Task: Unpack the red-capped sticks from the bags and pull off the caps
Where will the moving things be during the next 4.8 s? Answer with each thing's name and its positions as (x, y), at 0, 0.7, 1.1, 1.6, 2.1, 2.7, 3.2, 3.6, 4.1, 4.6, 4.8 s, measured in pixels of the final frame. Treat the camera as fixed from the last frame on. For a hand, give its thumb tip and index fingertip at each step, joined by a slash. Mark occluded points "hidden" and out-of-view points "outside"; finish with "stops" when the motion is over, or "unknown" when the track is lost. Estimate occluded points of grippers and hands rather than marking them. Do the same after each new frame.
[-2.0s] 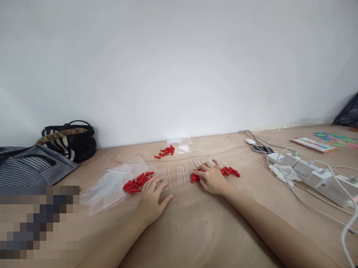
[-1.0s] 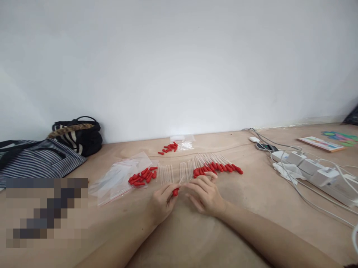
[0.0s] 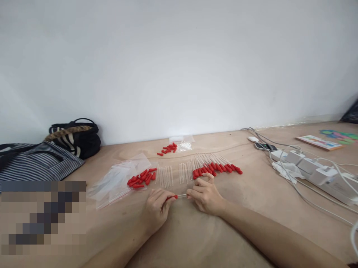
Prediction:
red rubber cap: (174, 197) (132, 174) hidden hidden hidden hidden hidden hidden hidden hidden hidden
clear dropper stick: (183, 196) (180, 172) hidden hidden hidden hidden hidden hidden hidden hidden hidden
red rubber cap: hidden hidden hidden hidden hidden (180, 192) (178, 199) (144, 182) (128, 174) (127, 178) (130, 177)
clear dropper stick: hidden hidden hidden hidden hidden (176, 180) (187, 196) (206, 170) (184, 169) (182, 172) hidden
left hand: (174, 198)/(176, 201) (133, 175)/(132, 175) (163, 187)/(163, 190) (162, 188)/(162, 191) (162, 187)/(161, 191) (181, 191)/(183, 198) (178, 200)/(181, 204) (147, 181)/(149, 180) (126, 178)/(130, 173) (130, 179)/(131, 176) (132, 179)/(132, 176)
right hand: (190, 194)/(190, 197) (180, 171)/(182, 179) (173, 170)/(176, 175) (206, 175)/(205, 170) (207, 167)/(206, 167) (184, 204)/(183, 200) (193, 192)/(190, 194) (212, 172)/(208, 173) (187, 166)/(187, 168) (184, 168)/(186, 170) (196, 162)/(195, 165)

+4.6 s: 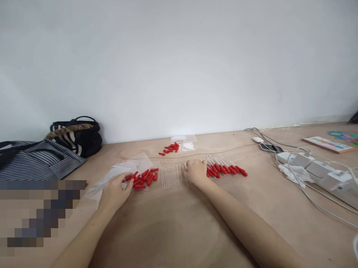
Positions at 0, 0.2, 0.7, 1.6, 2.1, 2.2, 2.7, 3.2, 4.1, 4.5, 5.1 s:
red rubber cap: hidden hidden hidden (182, 191) (176, 198) (176, 198) (175, 199) (134, 176) (135, 180) hidden hidden
clear dropper stick: hidden hidden hidden (179, 179) (187, 194) (187, 195) (184, 197) (189, 173) (181, 173) hidden hidden
left hand: (131, 179)/(132, 176) (133, 179)/(133, 176) (171, 194)/(174, 192) (184, 191)/(190, 199) (179, 198)/(179, 202) (179, 199)/(180, 203) (173, 198)/(173, 204) (135, 178)/(138, 174) (142, 177)/(138, 168) (169, 191)/(169, 186) (171, 193)/(173, 195)
right hand: (187, 169)/(188, 171) (198, 163)/(197, 166) (206, 175)/(206, 173) (184, 201)/(182, 195) (192, 190)/(188, 188) (192, 192)/(190, 192) (191, 195)/(193, 197) (191, 173)/(190, 176) (183, 170)/(183, 173) (210, 168)/(214, 170) (206, 163)/(206, 165)

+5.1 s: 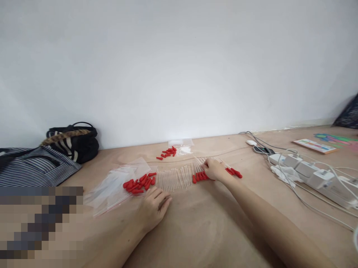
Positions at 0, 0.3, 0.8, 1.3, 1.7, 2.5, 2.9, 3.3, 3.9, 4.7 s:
red rubber cap: hidden (204, 191) (179, 200) (177, 203) (175, 202) (122, 185) (122, 189) (123, 190) (123, 190) hidden
clear dropper stick: (204, 164) (200, 179) (190, 198) (189, 202) (187, 201) (186, 174) (182, 175) hidden hidden hidden
left hand: (169, 197)/(171, 198) (171, 198)/(173, 199) (180, 203)/(184, 200) (175, 204)/(178, 205) (160, 201)/(171, 200) (123, 185)/(118, 190) (128, 180)/(124, 187) (167, 197)/(167, 200) (166, 196)/(167, 200) (182, 192)/(182, 194)
right hand: (203, 166)/(203, 169) (198, 181)/(198, 184) (192, 200)/(190, 199) (196, 199)/(198, 204) (197, 198)/(199, 206) (188, 176)/(190, 181) (183, 175)/(186, 179) (188, 173)/(191, 175) (212, 170)/(215, 174) (181, 191)/(184, 202)

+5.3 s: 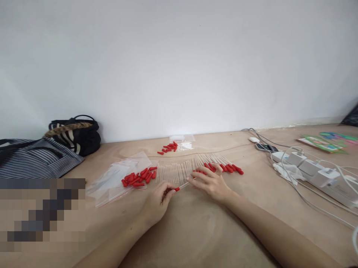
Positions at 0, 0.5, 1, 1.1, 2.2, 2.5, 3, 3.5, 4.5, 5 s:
red rubber cap: (175, 190) (176, 195) (137, 171) (134, 171) hidden hidden hidden hidden hidden hidden
clear dropper stick: (186, 184) (186, 193) (195, 167) (194, 167) hidden hidden hidden hidden hidden hidden
red rubber cap: hidden hidden hidden hidden hidden hidden hidden (181, 192) (167, 189) (132, 171)
clear dropper stick: hidden hidden hidden hidden hidden hidden hidden (172, 176) (192, 184) (191, 168)
left hand: (174, 191)/(177, 193) (175, 196)/(178, 198) (134, 171)/(137, 167) (133, 172)/(134, 168) (160, 186)/(161, 186) (163, 188)/(165, 189) (164, 187)/(165, 189) (183, 190)/(186, 193) (166, 189)/(167, 195) (133, 174)/(132, 170)
right hand: (193, 183)/(189, 182) (193, 189)/(191, 194) (199, 169)/(199, 175) (196, 167)/(196, 173) (204, 166)/(204, 168) (212, 168)/(214, 166) (219, 163)/(222, 169) (181, 197)/(186, 195) (201, 182)/(198, 185) (194, 168)/(192, 168)

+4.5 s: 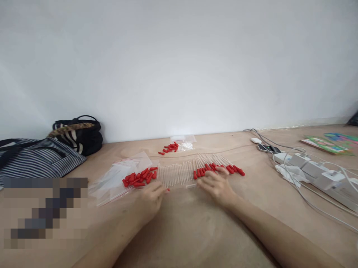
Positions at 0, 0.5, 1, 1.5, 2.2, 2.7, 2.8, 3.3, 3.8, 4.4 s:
red rubber cap: (167, 190) (133, 172) (129, 177) hidden hidden hidden hidden hidden hidden hidden
clear dropper stick: (192, 185) (192, 169) (186, 172) hidden hidden hidden hidden hidden hidden hidden
red rubber cap: hidden hidden hidden hidden hidden (178, 194) (174, 190) (178, 199) (145, 173) (135, 175)
clear dropper stick: hidden hidden hidden hidden hidden (167, 176) (172, 180) (187, 197) (196, 173) (187, 169)
left hand: (166, 190)/(167, 196) (133, 174)/(133, 171) (131, 172)/(132, 174) (147, 178)/(148, 177) (171, 195)/(175, 196) (181, 191)/(182, 196) (179, 192)/(177, 197) (177, 200)/(179, 203) (142, 175)/(147, 170) (140, 173)/(138, 172)
right hand: (201, 183)/(198, 186) (194, 169)/(193, 169) (189, 170)/(190, 172) (208, 165)/(207, 168) (219, 165)/(220, 169) (183, 198)/(186, 198) (190, 191)/(188, 186) (190, 193)/(192, 195) (202, 175)/(199, 178) (189, 170)/(188, 166)

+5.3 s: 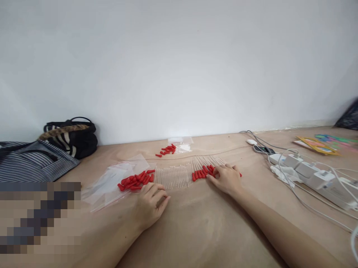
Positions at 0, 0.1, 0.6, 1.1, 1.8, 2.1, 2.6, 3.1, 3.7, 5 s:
red rubber cap: hidden hidden (214, 169) (186, 185) (170, 201) (172, 204) (137, 182) (130, 177) hidden hidden
clear dropper stick: hidden hidden (207, 161) (174, 172) (180, 198) (184, 200) (192, 170) (188, 173) hidden hidden
left hand: (166, 195)/(166, 199) (166, 196)/(167, 199) (165, 195)/(166, 198) (185, 189)/(188, 190) (172, 201)/(174, 204) (168, 203)/(171, 208) (139, 182)/(144, 176) (130, 178)/(129, 178) (142, 185)/(143, 181) (158, 191)/(162, 192)
right hand: (209, 174)/(216, 177) (209, 175)/(216, 177) (215, 169)/(216, 175) (187, 185)/(188, 196) (187, 194)/(185, 193) (193, 195)/(194, 197) (193, 169)/(192, 167) (190, 170)/(190, 169) (213, 171)/(214, 173) (201, 173)/(196, 171)

